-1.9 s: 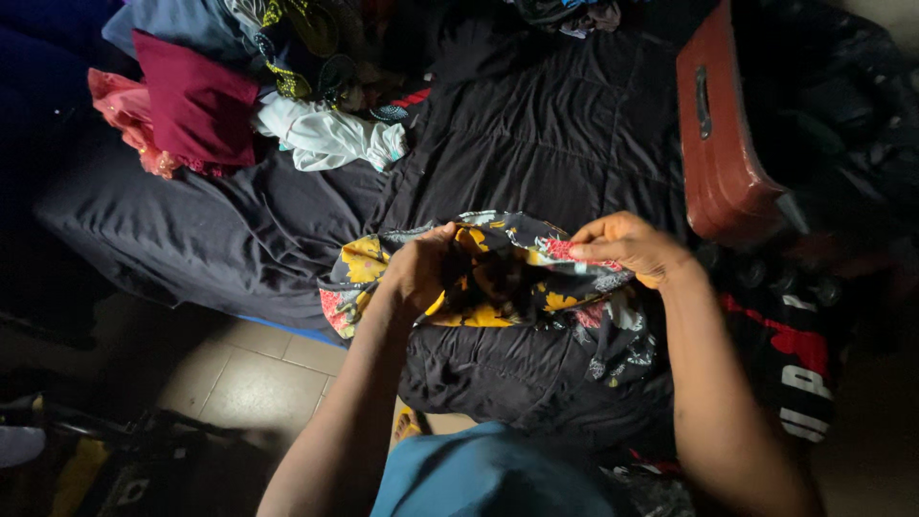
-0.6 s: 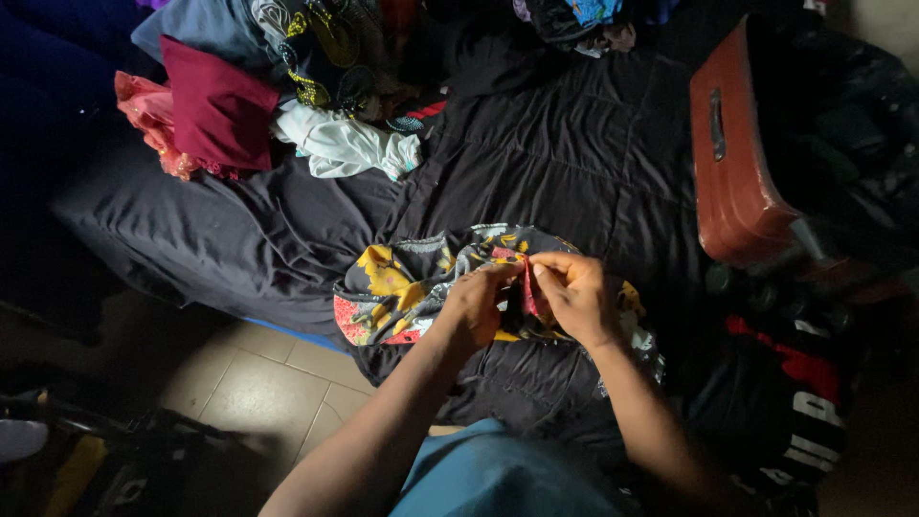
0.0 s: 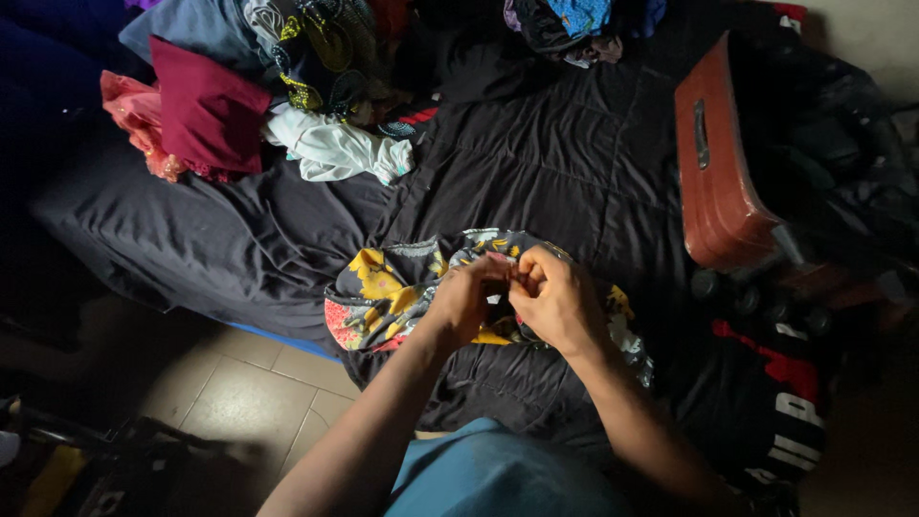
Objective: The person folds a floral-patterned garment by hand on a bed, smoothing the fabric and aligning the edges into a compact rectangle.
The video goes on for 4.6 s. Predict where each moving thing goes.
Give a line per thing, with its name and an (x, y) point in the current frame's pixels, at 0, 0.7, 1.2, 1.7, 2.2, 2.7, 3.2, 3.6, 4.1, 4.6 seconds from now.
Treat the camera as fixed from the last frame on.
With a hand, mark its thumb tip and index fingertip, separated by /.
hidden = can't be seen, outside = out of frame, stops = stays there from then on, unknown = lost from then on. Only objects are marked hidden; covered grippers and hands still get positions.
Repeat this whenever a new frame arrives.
black floral-patterned garment: (459, 266) (492, 293) (513, 290) (499, 273) (501, 296) (504, 300) (504, 302) (500, 301) (502, 306) (507, 306)
left hand: (501, 265)/(513, 269) (485, 221)/(496, 221) (497, 277)/(493, 278) (475, 199)/(469, 207) (502, 260)/(507, 261) (503, 261)/(510, 264) (505, 268)/(515, 268) (509, 268)/(508, 280) (512, 258)/(518, 266) (509, 260)/(517, 267)
right hand: (512, 281)/(520, 273) (532, 281)/(533, 278) (579, 232)/(579, 227) (575, 189)/(578, 182) (525, 260)/(522, 259) (521, 264)/(521, 260) (518, 270)/(519, 259) (514, 278)/(521, 265) (522, 276)/(525, 262) (523, 270)/(524, 264)

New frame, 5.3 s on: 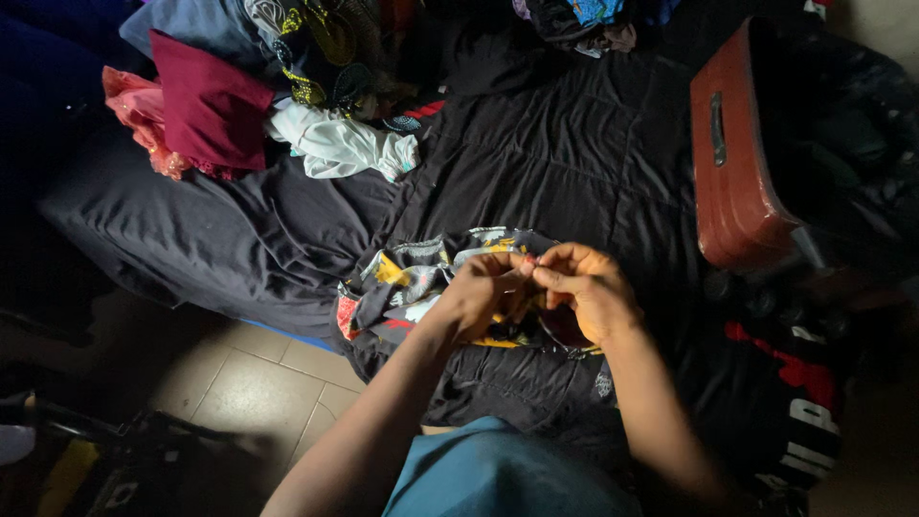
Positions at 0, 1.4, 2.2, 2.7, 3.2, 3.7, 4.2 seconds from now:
black floral-patterned garment: (514, 310) (519, 292) (516, 307) (521, 308) (524, 306) (514, 309) (518, 315)
left hand: (528, 267)/(533, 277) (488, 251)/(484, 256) (519, 270)/(527, 271) (520, 269)/(527, 269) (526, 268)/(530, 273) (520, 275)/(524, 276) (525, 274)/(538, 276)
right hand: (541, 273)/(543, 264) (599, 241)/(605, 234) (540, 276)/(538, 274) (543, 275)/(540, 268) (540, 277)/(538, 263) (529, 284)/(533, 271) (533, 287)/(541, 277)

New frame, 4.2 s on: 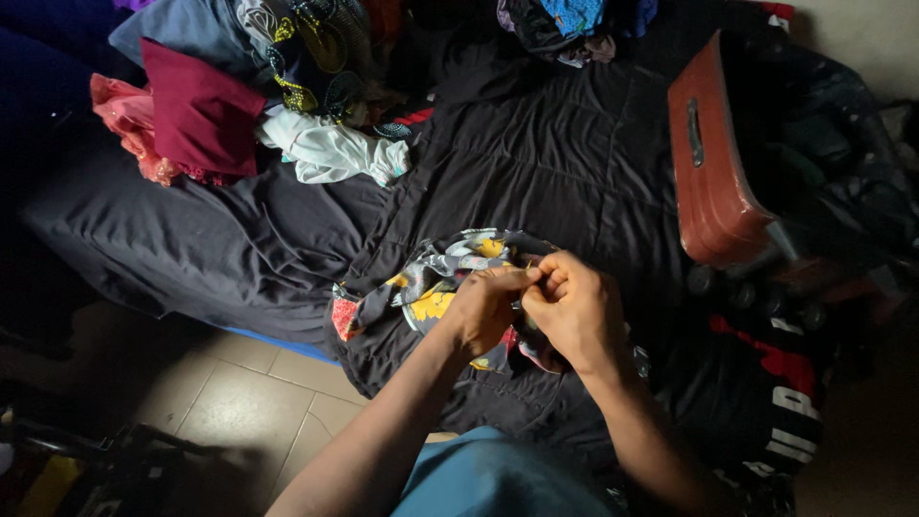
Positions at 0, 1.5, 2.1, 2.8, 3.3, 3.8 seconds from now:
black floral-patterned garment: (514, 313) (517, 285) (511, 289) (506, 276) (484, 276) (484, 273)
left hand: (520, 273)/(533, 275) (526, 197)/(529, 175) (503, 220)/(508, 189) (453, 223)/(464, 237) (518, 284)/(528, 296) (530, 290)/(539, 287)
right hand: (528, 285)/(536, 275) (547, 256)/(561, 249) (554, 225)/(553, 214) (559, 199)/(562, 202) (542, 281)/(538, 280) (552, 286)/(555, 286)

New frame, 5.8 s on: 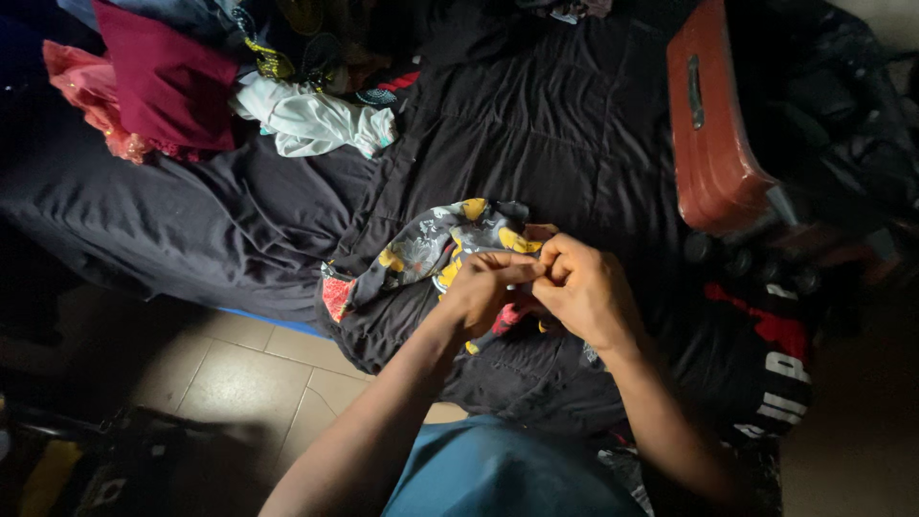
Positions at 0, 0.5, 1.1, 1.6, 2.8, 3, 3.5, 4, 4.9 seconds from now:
black floral-patterned garment: (467, 247) (502, 270) (516, 259) (517, 263) (515, 277) (524, 278) (528, 282) (530, 285) (523, 282)
left hand: (530, 269)/(540, 269) (495, 178)/(502, 175) (507, 229)/(509, 195) (504, 226)/(515, 224) (528, 239)/(541, 246) (534, 245)/(539, 239) (550, 255)/(550, 241) (543, 243)/(550, 251) (526, 248)/(535, 250)
right hand: (540, 274)/(548, 266) (556, 248)/(558, 239) (591, 187)/(580, 195) (592, 193)/(592, 189) (554, 252)/(550, 246) (569, 245)/(561, 236) (567, 244)/(558, 246) (561, 249)/(566, 247) (542, 253)/(547, 245)

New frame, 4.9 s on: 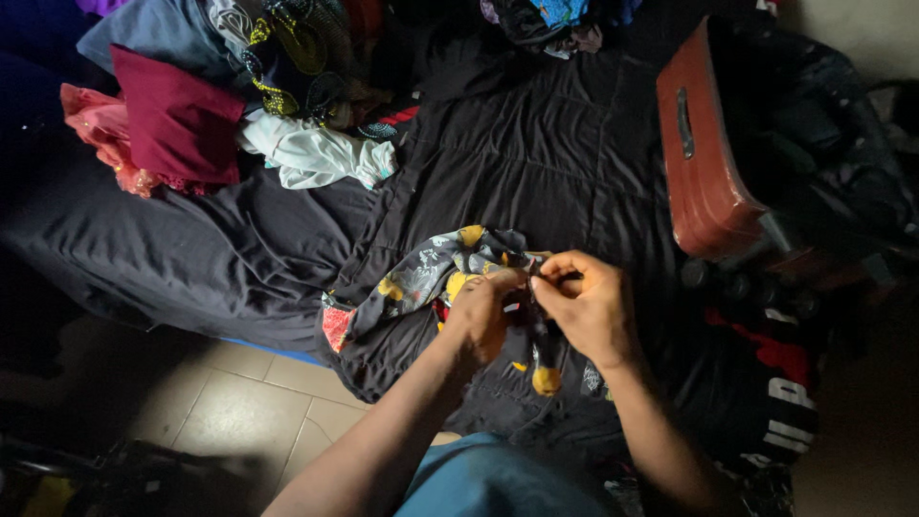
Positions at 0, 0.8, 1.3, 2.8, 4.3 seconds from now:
black floral-patterned garment: (517, 309) (501, 293) (519, 295) (477, 314) (511, 340)
left hand: (520, 275)/(528, 277) (504, 229)/(512, 230) (530, 273)/(524, 219) (412, 279)/(397, 268) (573, 306)/(557, 279)
right hand: (535, 281)/(539, 273) (533, 266)/(550, 261) (594, 228)/(570, 233) (569, 308)/(571, 296) (597, 206)/(581, 215)

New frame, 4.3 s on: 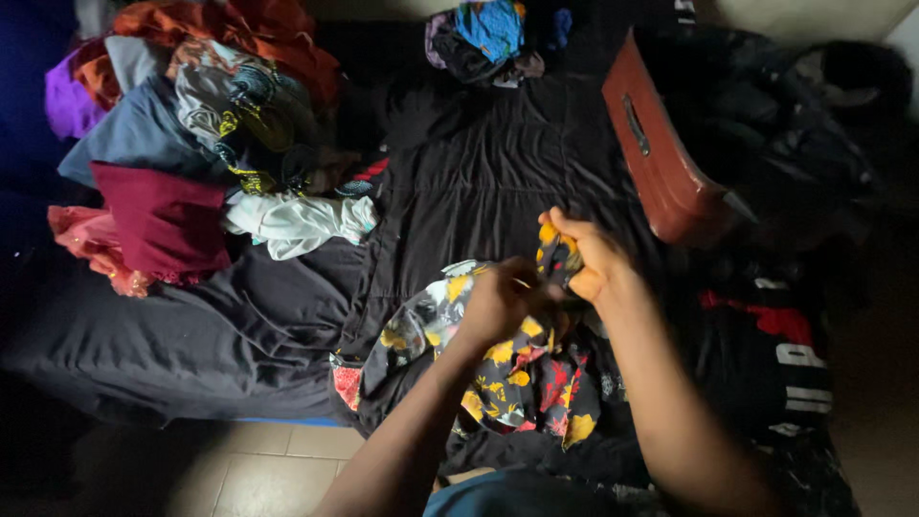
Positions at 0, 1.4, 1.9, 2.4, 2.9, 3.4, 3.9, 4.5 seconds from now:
black floral-patterned garment: (510, 352) (494, 342) (511, 319) (484, 305) (440, 213) (424, 183) (505, 223) (499, 246)
left hand: (557, 305)/(537, 283) (410, 301)/(433, 273) (471, 263)/(470, 238) (389, 213)/(392, 187) (191, 131)/(175, 122) (417, 99)/(404, 84) (449, 225)/(426, 218) (384, 287)/(382, 295)
right hand: (556, 209)/(545, 221) (572, 214)/(545, 217) (601, 204)/(567, 185) (588, 247)/(562, 219) (570, 154)/(558, 150) (573, 203)/(593, 196) (580, 294)/(572, 292) (580, 334)/(570, 334)

